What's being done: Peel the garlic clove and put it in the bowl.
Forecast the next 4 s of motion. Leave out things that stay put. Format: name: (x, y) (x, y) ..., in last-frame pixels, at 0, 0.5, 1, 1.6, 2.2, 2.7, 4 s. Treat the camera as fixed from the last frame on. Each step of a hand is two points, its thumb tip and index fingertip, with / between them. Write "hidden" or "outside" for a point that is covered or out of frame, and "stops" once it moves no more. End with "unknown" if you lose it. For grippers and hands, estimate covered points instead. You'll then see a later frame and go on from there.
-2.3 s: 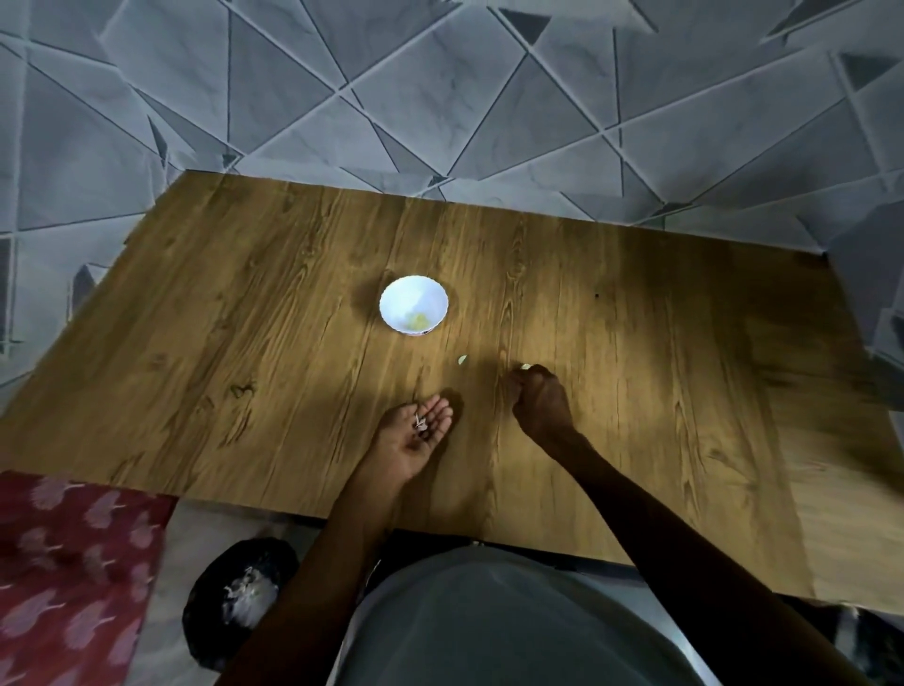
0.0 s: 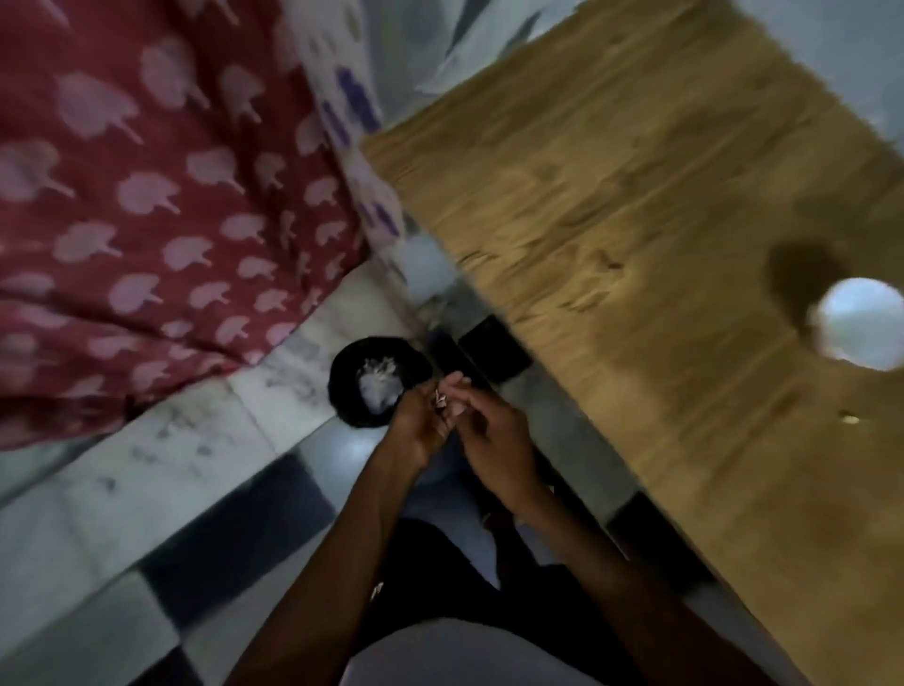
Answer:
left hand: (435, 388)/(459, 385) (338, 371)/(355, 380) (330, 366)/(352, 366) (614, 400)/(643, 407) (894, 442)/outside outside outside

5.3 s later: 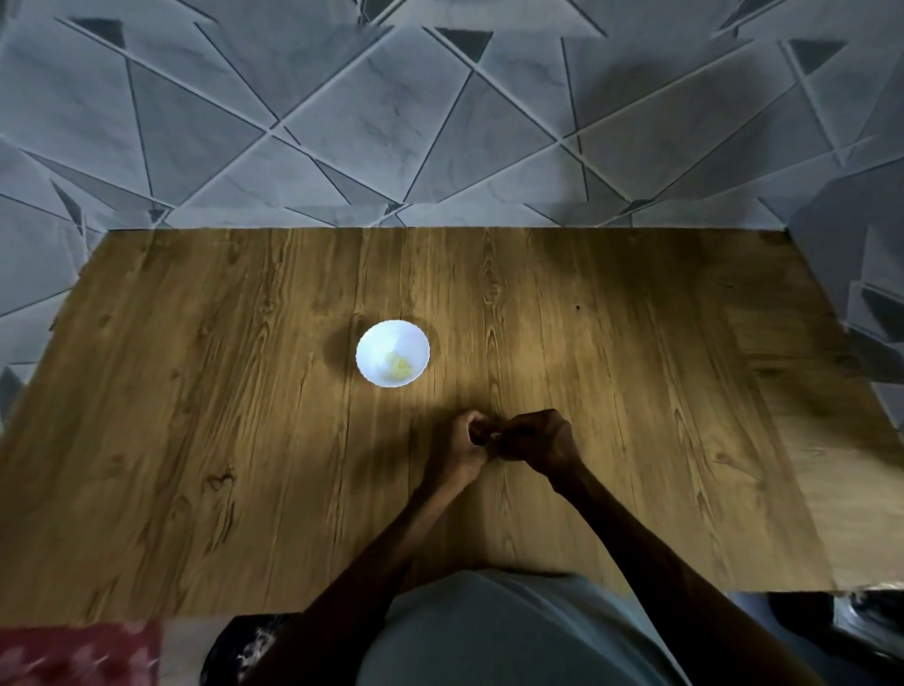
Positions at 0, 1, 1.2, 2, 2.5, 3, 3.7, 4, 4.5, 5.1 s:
garlic bulb remnant with stem: (494, 436) (498, 432) (497, 429) (516, 395) stops
left hand: (498, 444)/(487, 427) (509, 437)/(497, 425) (505, 433)/(494, 426) (482, 430)/(484, 421) (476, 440)/(486, 428) (484, 441)/(490, 433) (471, 452)/(468, 411) (470, 445)/(469, 410) (465, 450)/(469, 432) (491, 437)/(492, 432)
right hand: (497, 435)/(498, 433) (498, 429)/(499, 429) (498, 425)/(499, 427) (521, 394)/(515, 393) (490, 422)/(490, 416) (499, 429)/(502, 432) (511, 433)/(514, 441) (507, 432)/(508, 445) (509, 430)/(508, 443) (507, 438)/(505, 438)

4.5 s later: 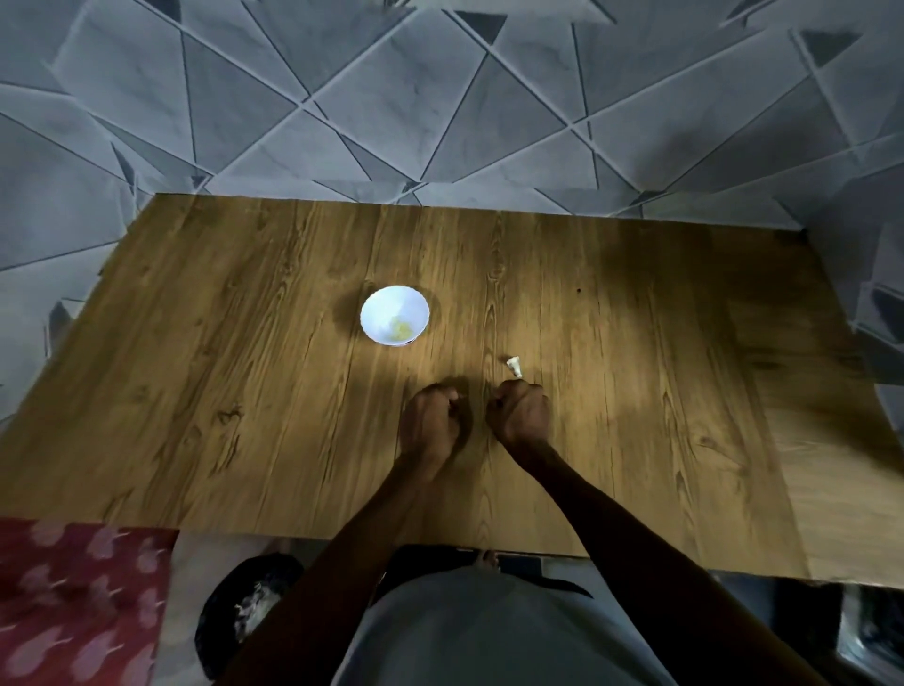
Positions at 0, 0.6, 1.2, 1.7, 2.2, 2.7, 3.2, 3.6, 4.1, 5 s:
small garlic clove: hidden (483, 397) (469, 384) (462, 385) (457, 387) (467, 383) (467, 387) (464, 381) stops
left hand: (453, 410)/(459, 394) (478, 397)/(480, 394) (465, 385)/(464, 383) (459, 385)/(459, 384) (449, 381)/(455, 387) (459, 383)/(462, 384) (462, 384)/(465, 389) (454, 378)/(461, 379) (453, 377)/(453, 378) (455, 383)/(455, 373)
right hand: (496, 395)/(495, 407) (493, 400)/(491, 400) (476, 385)/(475, 385) (474, 379)/(467, 385) (467, 388)/(460, 384) (478, 384)/(469, 385) (478, 396)/(469, 391) (475, 379)/(468, 378) (474, 382)/(464, 378) (483, 385)/(479, 371)

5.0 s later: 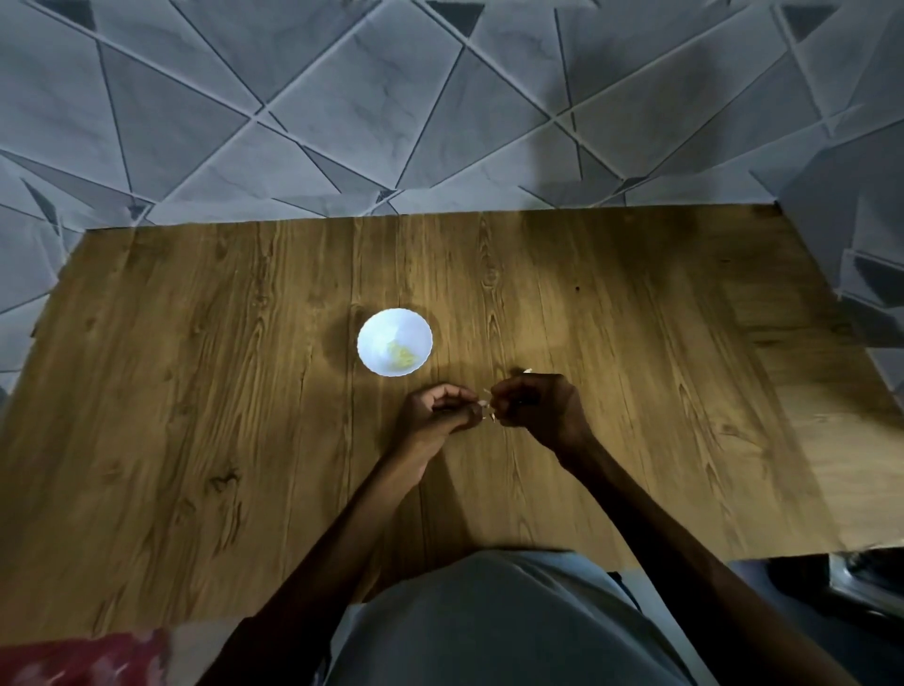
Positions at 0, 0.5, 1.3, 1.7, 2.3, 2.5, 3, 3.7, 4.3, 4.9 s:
small garlic clove: (484, 405) (483, 406) (481, 397) (479, 391) (481, 389) (486, 390) (493, 388) (494, 379) stops
left hand: (479, 413)/(477, 402) (479, 410)/(477, 399) (478, 398)/(460, 359) (485, 391)/(464, 347) (486, 385)/(457, 355) (489, 393)/(466, 359) (493, 391)/(472, 364) (493, 378)/(468, 345) (481, 375)/(483, 366) (485, 382)/(486, 378)
right hand: (507, 409)/(500, 395) (498, 410)/(506, 406) (489, 395)/(490, 382) (487, 388)/(497, 370) (489, 385)/(498, 371) (496, 389)/(499, 375) (503, 385)/(502, 375) (507, 382)/(506, 372) (500, 373)/(493, 360) (499, 374)/(493, 365)

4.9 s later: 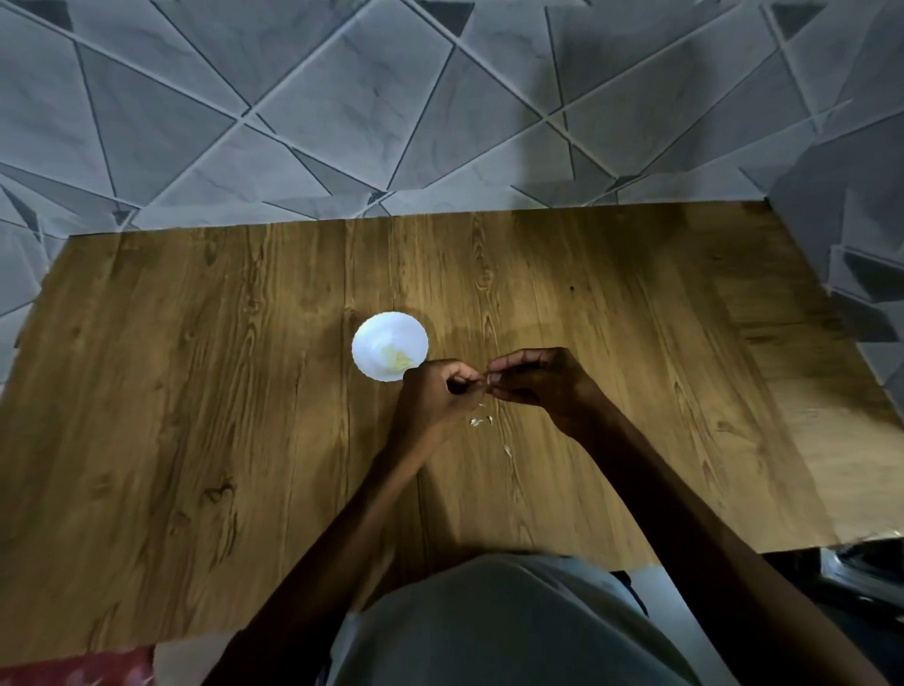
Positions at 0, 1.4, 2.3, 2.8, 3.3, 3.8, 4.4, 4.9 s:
small garlic clove: (486, 379) (480, 380) (481, 379) (484, 380) (482, 380) (481, 383) (497, 394) (490, 396)
left hand: (482, 385)/(483, 381) (474, 392)/(474, 387) (473, 386)/(475, 387) (477, 379)/(478, 385) (472, 381)/(480, 388) (471, 382)/(479, 389) (479, 414)/(480, 405) (489, 400)/(489, 396)
right hand: (496, 377)/(490, 369) (490, 383)/(484, 371) (490, 382)/(481, 368) (495, 385)/(484, 369) (492, 385)/(487, 367) (489, 386)/(499, 358) (506, 396)/(510, 376) (502, 397)/(509, 377)

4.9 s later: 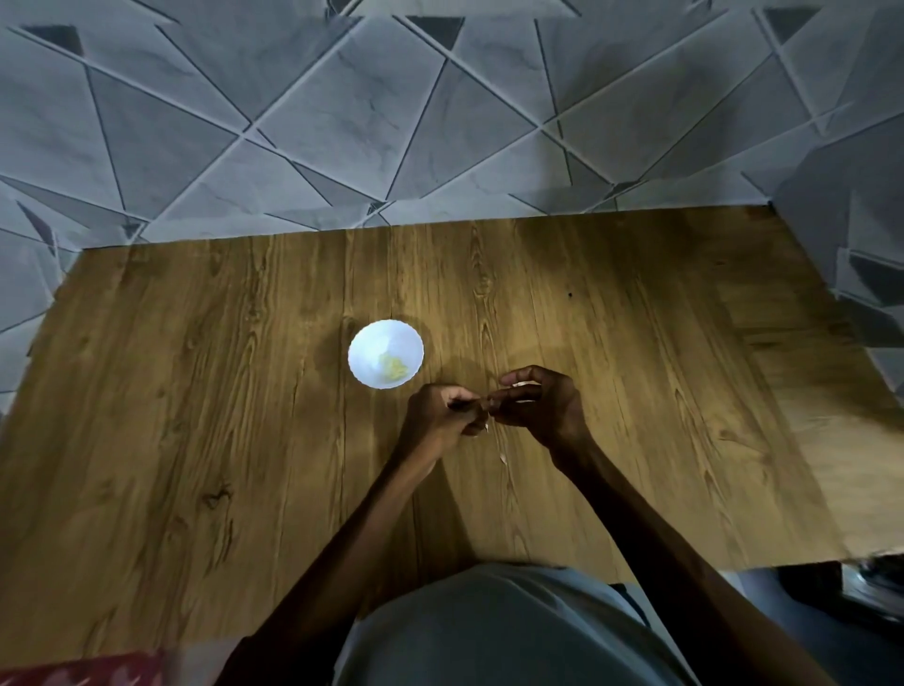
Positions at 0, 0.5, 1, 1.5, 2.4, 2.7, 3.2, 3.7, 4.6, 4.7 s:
small garlic clove: (484, 403) (484, 401) (485, 404) (475, 403) (493, 411) (492, 403) (430, 401) stops
left hand: (483, 407)/(483, 403) (477, 401)/(488, 411) (476, 403)/(486, 409) (472, 401)/(481, 406) (470, 418)/(473, 402) (448, 425)/(449, 407) (404, 451)/(411, 446) (409, 452)/(418, 448) (428, 462)/(435, 457) (432, 461)/(440, 456)
right hand: (495, 404)/(502, 384) (489, 400)/(495, 382) (502, 399)/(489, 393) (499, 408)/(488, 393) (520, 411)/(513, 415) (493, 396)/(488, 396) (445, 399)/(430, 391) (484, 449)/(475, 425) (500, 432)/(488, 408) (498, 437)/(492, 419)

